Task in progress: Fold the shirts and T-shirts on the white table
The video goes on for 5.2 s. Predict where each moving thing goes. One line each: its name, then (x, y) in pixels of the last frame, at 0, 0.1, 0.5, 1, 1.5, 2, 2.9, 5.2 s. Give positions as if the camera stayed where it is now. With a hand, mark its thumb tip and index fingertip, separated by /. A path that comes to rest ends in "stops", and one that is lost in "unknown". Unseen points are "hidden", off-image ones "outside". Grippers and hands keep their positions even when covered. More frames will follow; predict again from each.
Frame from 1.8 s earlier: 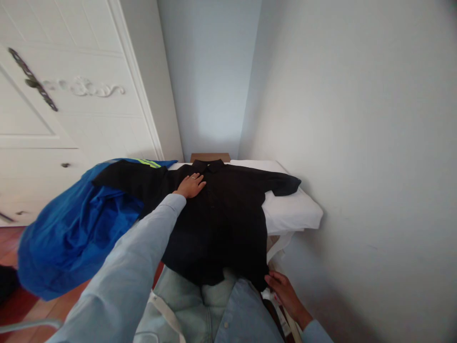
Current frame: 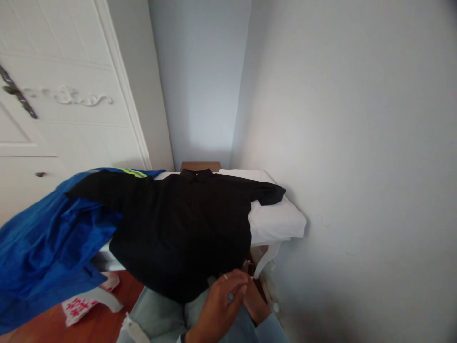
left hand: (245, 288)/(250, 284) (233, 289)/(238, 287) (220, 286)/(224, 286) (224, 233)/(229, 232) (218, 218)/(217, 210) stops

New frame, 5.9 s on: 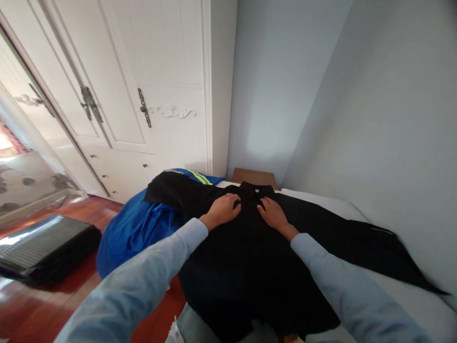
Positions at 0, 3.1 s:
left hand: (238, 205)/(239, 202) (243, 214)/(241, 218)

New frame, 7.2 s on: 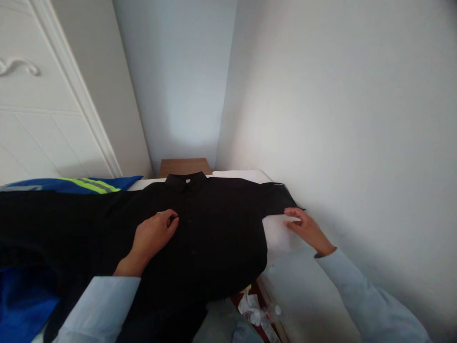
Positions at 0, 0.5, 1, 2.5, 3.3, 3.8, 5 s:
right hand: (284, 220)/(286, 214) (292, 201)/(300, 208) (295, 202)/(294, 197) (214, 208)/(213, 195) (200, 209)/(196, 195) (190, 194)/(188, 188) (194, 192)/(190, 197)

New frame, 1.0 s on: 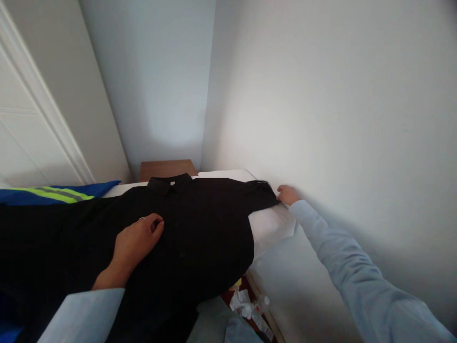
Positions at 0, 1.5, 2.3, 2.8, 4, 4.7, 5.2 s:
black button-up shirt: (179, 252) (182, 252) (179, 253) (183, 253) hidden (190, 256) (189, 256)
right hand: (278, 198)/(276, 193) (201, 209)/(200, 196) (187, 211)/(183, 198) (176, 197)/(174, 191) (180, 195)/(176, 200) (179, 199)/(179, 204) (179, 199)/(178, 203)

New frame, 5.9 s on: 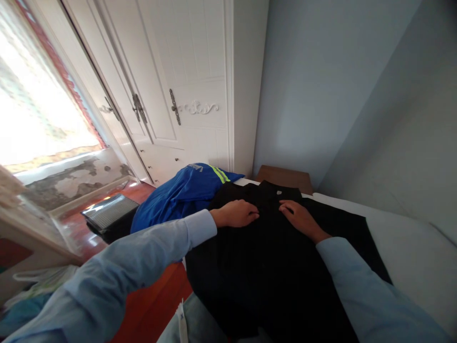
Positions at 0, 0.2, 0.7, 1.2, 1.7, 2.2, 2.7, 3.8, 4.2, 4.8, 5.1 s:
black button-up shirt: (271, 265) (272, 264) (268, 265) (267, 261) (266, 260) (264, 261) (263, 260) (257, 258) (253, 258) (249, 262) (242, 266)
left hand: (259, 216)/(258, 219) (257, 217)/(254, 214) (235, 216)/(234, 201) (256, 208)/(258, 199) (255, 208)/(258, 199) (258, 211)/(259, 200) (262, 219)/(258, 199) (267, 259)/(270, 234) (267, 258)/(270, 233) (267, 257)/(270, 232) (247, 234)/(254, 230)
right hand: (281, 207)/(279, 211) (281, 207)/(279, 211) (282, 207)/(279, 211) (278, 211)/(273, 207) (266, 212)/(262, 213) (273, 217)/(269, 218) (271, 215)/(266, 216) (271, 213)/(265, 210) (270, 215)/(264, 212) (276, 243)/(274, 225) (273, 293)/(264, 269)

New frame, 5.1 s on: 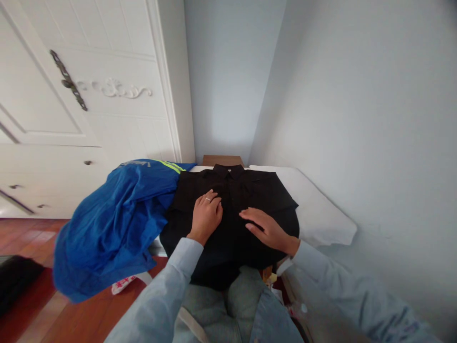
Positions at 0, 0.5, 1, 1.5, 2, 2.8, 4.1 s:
left hand: (221, 203)/(223, 199) (194, 258)/(182, 252) (184, 267)/(182, 266) (181, 267)/(176, 269) (181, 298)/(181, 297) (173, 302)/(173, 308) (267, 311)/(272, 306)
right hand: (249, 227)/(240, 217) (281, 264)/(284, 257) unknown

